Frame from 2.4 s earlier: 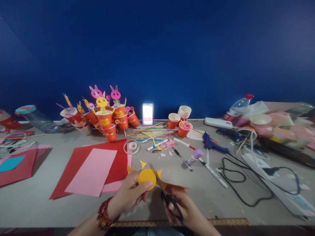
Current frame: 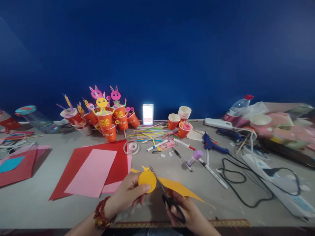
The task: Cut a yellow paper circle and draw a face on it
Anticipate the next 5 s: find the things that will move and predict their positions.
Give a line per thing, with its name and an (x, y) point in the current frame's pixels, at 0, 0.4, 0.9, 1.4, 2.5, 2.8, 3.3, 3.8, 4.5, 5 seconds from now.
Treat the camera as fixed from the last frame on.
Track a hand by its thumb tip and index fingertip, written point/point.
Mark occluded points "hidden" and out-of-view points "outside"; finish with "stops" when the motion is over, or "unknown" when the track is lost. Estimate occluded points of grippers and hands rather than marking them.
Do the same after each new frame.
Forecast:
black-handled scissors: (166, 195) (166, 194) (166, 196) (173, 188) (172, 182) (174, 185) (173, 187) (174, 189) (180, 192) (182, 187)
yellow paper sheet: (174, 186) (174, 186) (175, 186) (170, 172) (163, 163) (163, 162) (163, 162) (163, 163) (160, 150) (103, 173)
left hand: (152, 185)/(147, 192) (151, 185)/(147, 191) (150, 186)/(145, 192) (148, 183)/(144, 191) (146, 168)/(146, 160) (150, 159)/(147, 154) (150, 161)/(148, 154) (156, 148)/(156, 144) (147, 133)/(148, 134) (83, 160)/(81, 158)
right hand: (168, 208)/(170, 218) (168, 207)/(169, 216) (170, 205)/(172, 218) (173, 193)/(175, 199) (174, 190)/(176, 192) (173, 189)/(175, 190) (173, 189)/(175, 190) (174, 189)/(175, 192) (175, 190)/(176, 192) (175, 186)/(176, 182)

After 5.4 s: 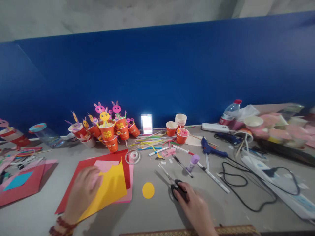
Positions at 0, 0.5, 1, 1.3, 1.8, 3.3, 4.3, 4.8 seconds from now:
black-handled scissors: (174, 184) (177, 174) stops
yellow paper circle: (148, 190) (150, 187) (153, 186) (155, 185) stops
yellow paper sheet: (106, 190) (100, 192) stops
white marker with blue tip: (158, 151) (158, 151) (155, 148) (152, 158) (165, 173) (165, 173) (161, 173) (162, 172)
white marker cap: (152, 154) (152, 154) (148, 155) (146, 155) (149, 179) (143, 154) stops
left hand: (103, 178)/(102, 173) (156, 193)/(157, 181) (154, 191)/(153, 182) (151, 181)/(152, 172) (151, 179)/(149, 183) (146, 195)/(153, 188) stops
right hand: (178, 190)/(179, 186) (162, 156)/(159, 156) (153, 146)/(151, 145) (152, 156)/(151, 158) (151, 174)/(156, 179) (160, 177)/(160, 178) (157, 177)/(158, 179) (157, 173)/(157, 174)

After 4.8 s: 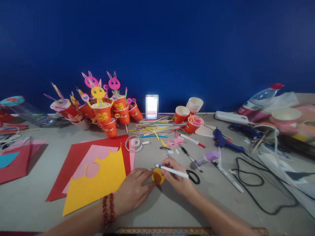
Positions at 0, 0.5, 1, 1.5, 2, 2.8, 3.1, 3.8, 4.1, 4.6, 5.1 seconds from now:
right hand: (163, 168)/(163, 169) (163, 171)/(165, 175) (162, 172)/(163, 176) (162, 172)/(163, 176) (162, 173)/(163, 177) (163, 175)/(164, 178) (164, 174)/(165, 178) (164, 172)/(166, 176) (163, 171)/(165, 175) (163, 172)/(164, 175) (165, 169)/(167, 174)

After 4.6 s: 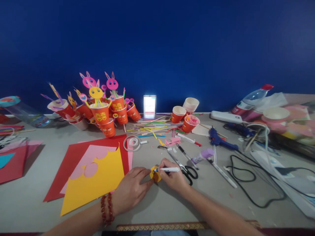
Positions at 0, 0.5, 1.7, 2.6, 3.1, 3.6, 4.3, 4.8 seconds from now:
white marker with blue tip: (167, 170) (172, 168) (173, 171) stops
right hand: (161, 170)/(162, 173) (162, 168)/(164, 172) (165, 170)/(166, 174) (165, 172)/(167, 176) (167, 172)/(167, 176) (167, 170)/(168, 174) stops

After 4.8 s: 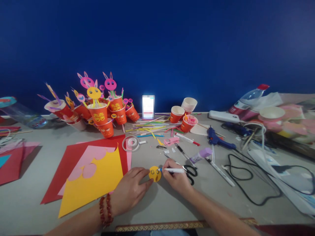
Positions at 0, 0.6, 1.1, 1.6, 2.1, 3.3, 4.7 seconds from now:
white marker with blue tip: (172, 170) (172, 170) (172, 170) (172, 170) (172, 170) (173, 171) (165, 172)

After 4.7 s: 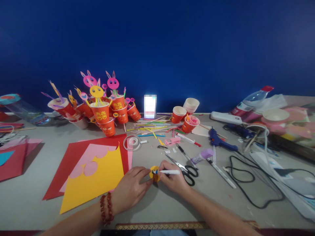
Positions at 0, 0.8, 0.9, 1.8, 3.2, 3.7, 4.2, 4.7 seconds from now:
white marker with blue tip: (166, 172) (167, 171) (168, 171) (168, 171) (169, 170) (169, 170) (174, 165) (175, 167)
right hand: (161, 172)/(161, 176) (161, 171)/(162, 174) (161, 171)/(162, 174) (161, 171)/(163, 174) (161, 170)/(163, 174) (161, 169)/(163, 174) (165, 162)/(166, 167) (165, 165)/(167, 168)

